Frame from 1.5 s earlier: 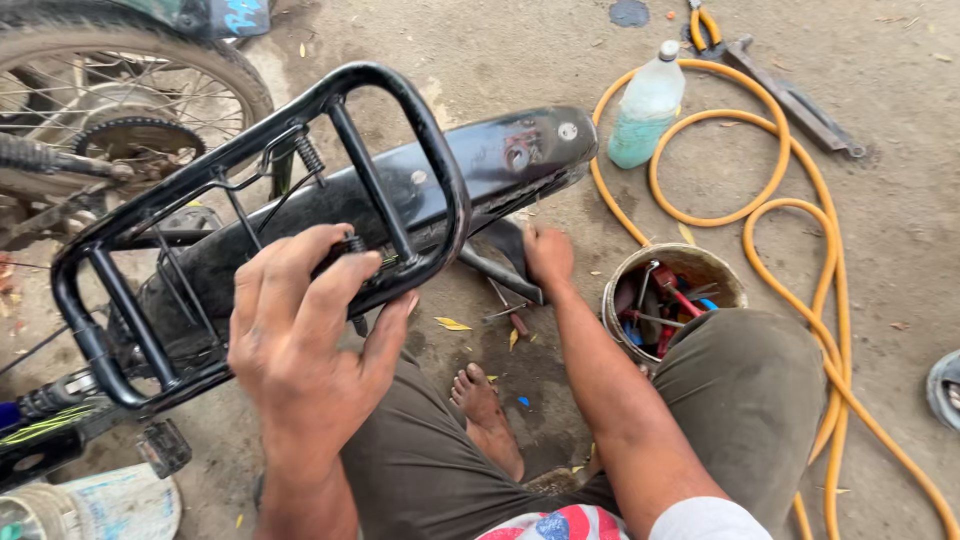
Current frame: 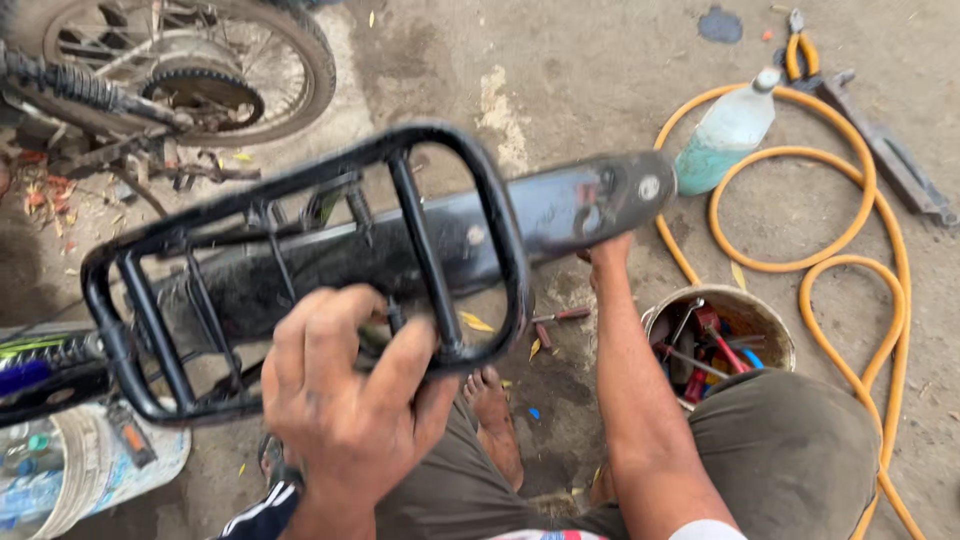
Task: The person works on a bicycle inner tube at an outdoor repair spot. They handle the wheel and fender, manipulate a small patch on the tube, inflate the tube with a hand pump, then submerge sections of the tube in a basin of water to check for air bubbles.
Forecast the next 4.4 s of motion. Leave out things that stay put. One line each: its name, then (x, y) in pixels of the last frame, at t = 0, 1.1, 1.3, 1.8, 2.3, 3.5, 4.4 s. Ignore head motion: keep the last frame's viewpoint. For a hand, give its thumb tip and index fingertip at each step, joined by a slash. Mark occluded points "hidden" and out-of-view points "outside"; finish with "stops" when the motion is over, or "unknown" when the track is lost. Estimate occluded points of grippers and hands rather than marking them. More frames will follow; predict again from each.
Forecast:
black bicycle with rear rack: (307, 270) (265, 270) (272, 292) (269, 304) (256, 327) (264, 296) (267, 236)
left hand: (465, 347)/(423, 320) (477, 289)/(449, 256) (479, 352)/(451, 319) (485, 382)/(451, 344) (486, 416)/(445, 375) (465, 354)/(421, 320) (482, 237)/(449, 224)
right hand: (598, 202)/(593, 199) (647, 177)/(711, 145) (621, 182)/(639, 154) (629, 187)/(638, 170) (637, 187)/(663, 165) (603, 191)/(600, 186) (634, 190)/(682, 168)

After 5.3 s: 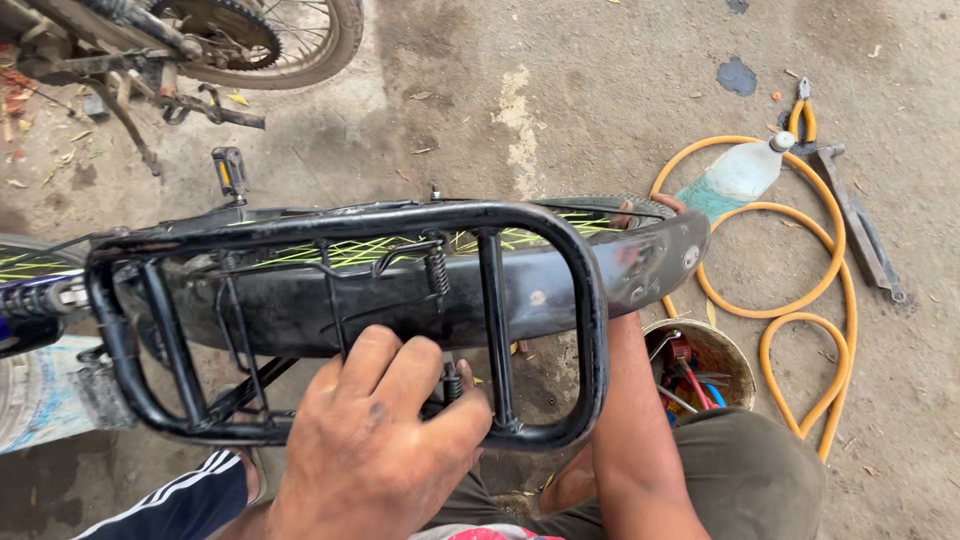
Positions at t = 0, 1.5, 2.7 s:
black bicycle with rear rack: (307, 300) (357, 218) (390, 249)
left hand: (467, 436)/(466, 410) (491, 266)/(472, 252) (500, 323)/(465, 322)
right hand: (635, 229)/(649, 203) (626, 238)/(667, 232) (544, 238)/(549, 237)

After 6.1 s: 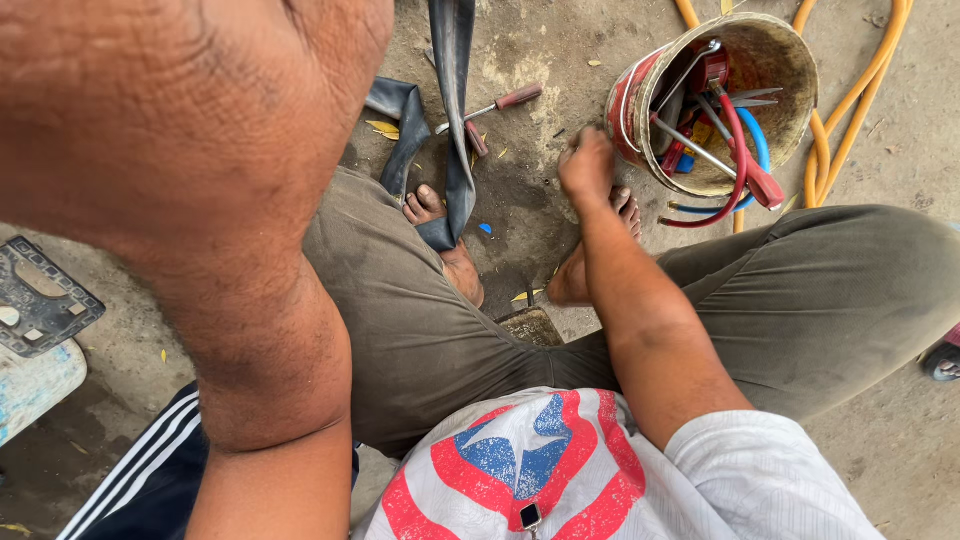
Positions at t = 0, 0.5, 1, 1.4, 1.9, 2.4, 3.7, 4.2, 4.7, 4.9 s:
black bicycle with rear rack: hidden hidden (32, 46) outside stops
left hand: outside outside (482, 121)/(423, 51) (653, 26)/outside outside outside outside outside outside outside
right hand: (566, 150)/(569, 144) (544, 126)/(555, 127) unknown

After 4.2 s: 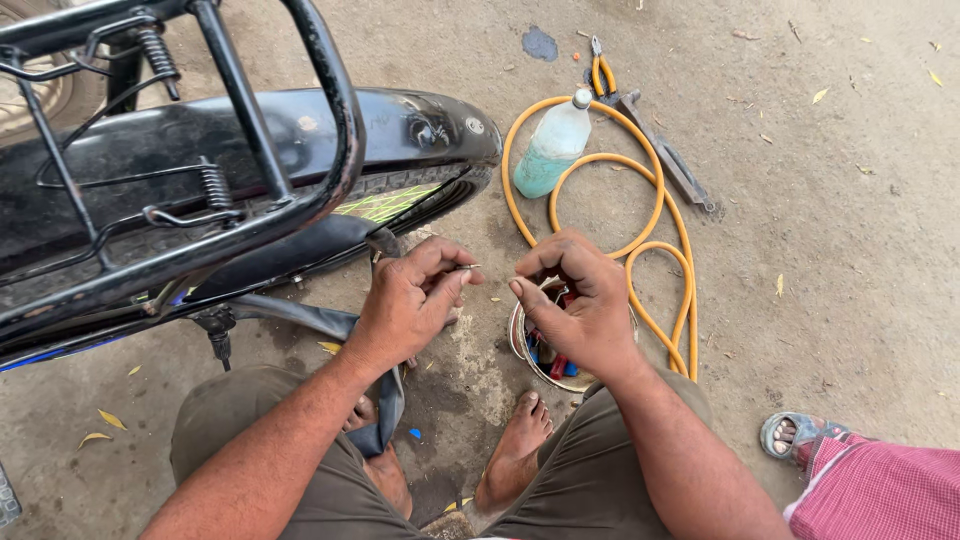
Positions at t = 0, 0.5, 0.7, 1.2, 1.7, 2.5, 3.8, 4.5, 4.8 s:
small valve pin with rubber sleeve: (470, 267) (484, 273) (492, 282) (489, 284) (487, 285) (471, 289) (482, 289) (482, 296) (484, 309)
left hand: (464, 274)/(468, 261) (471, 283)/(477, 269) (480, 287)/(488, 276) (478, 288)/(489, 286) (477, 289)/(484, 289) (468, 294)/(472, 298) (471, 296)/(478, 283) (473, 296)/(473, 291) (481, 303)/(468, 305)
right hand: (527, 285)/(529, 274) (512, 282)/(507, 270) (503, 287)/(506, 274) (507, 297)/(507, 288) (501, 296)/(500, 285) (485, 304)/(481, 291) (489, 305)/(493, 292) (490, 303)/(483, 323) (486, 308)/(481, 328)

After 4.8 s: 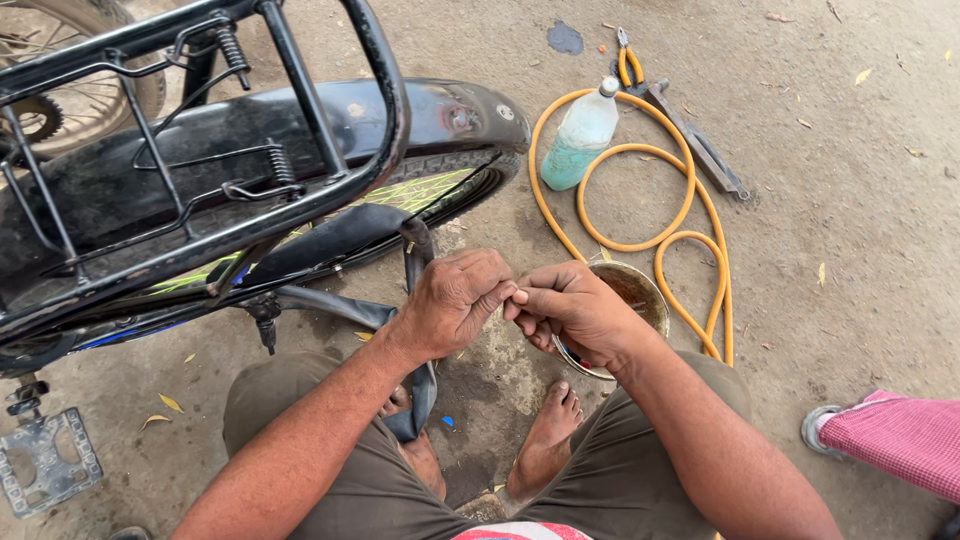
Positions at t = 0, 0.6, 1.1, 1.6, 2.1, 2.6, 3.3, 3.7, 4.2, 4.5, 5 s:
small valve pin with rubber sleeve: (516, 291) (513, 262) (507, 278) (513, 295) (520, 293) (513, 292) (506, 281) (515, 291) (539, 267) (560, 258) (553, 269)
left hand: (513, 284)/(501, 286) (503, 261)/(506, 272) (499, 284)/(502, 298) (501, 305)/(509, 287) (522, 299)/(516, 288) (512, 285)/(504, 294) (501, 286)/(501, 268) (509, 288)/(508, 291) (543, 272)/(539, 269) (562, 268)/(555, 268) (547, 269)/(557, 264)
right hand: (517, 291)/(513, 311) (521, 277)/(525, 268) (515, 288)/(511, 268) (521, 301)/(533, 306) (540, 296)/(543, 322) (516, 304)/(524, 306) (516, 293)/(523, 291) (520, 299)/(517, 316) (557, 284)/(549, 286) (626, 298)/(636, 290) (636, 303)/(637, 303)

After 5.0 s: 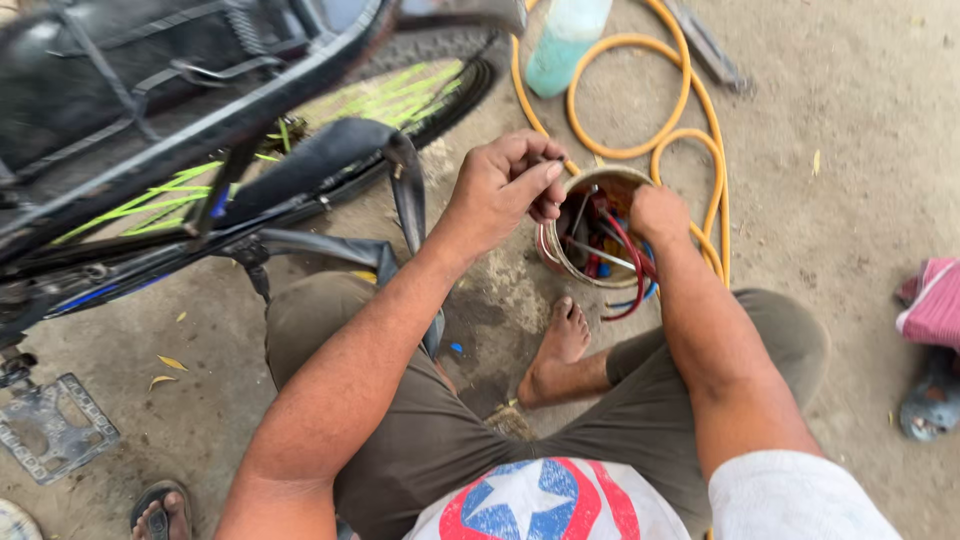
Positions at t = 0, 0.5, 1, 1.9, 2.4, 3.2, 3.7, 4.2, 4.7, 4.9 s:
small valve pin with rubber sleeve: (562, 164) (549, 138) (553, 153) (519, 130) (503, 116) (532, 169) (535, 176) (527, 167) (530, 174) (534, 159)
red-handled scissors: hidden (615, 227) (621, 201) (525, 185) (571, 182) (563, 197) (559, 194) (561, 194) (557, 187) (582, 165)
left hand: (557, 165)/(566, 159) (535, 137)/(561, 126) (549, 163)/(552, 154) (509, 141)/(511, 125) (496, 128)/(500, 118) (529, 179)/(530, 172) (531, 185)/(531, 178) (527, 172)/(526, 166) (531, 179)/(533, 175) (524, 162)/(534, 156)
right hand: (636, 206)/(636, 206) (632, 211)/(634, 212) (650, 206)/(664, 199) (547, 225)/(528, 205) (558, 222)/(583, 185) (552, 236)/(592, 206) (542, 241)/(587, 203) (555, 218)/(587, 209) (541, 237)/(575, 183) (567, 217)/(595, 146)

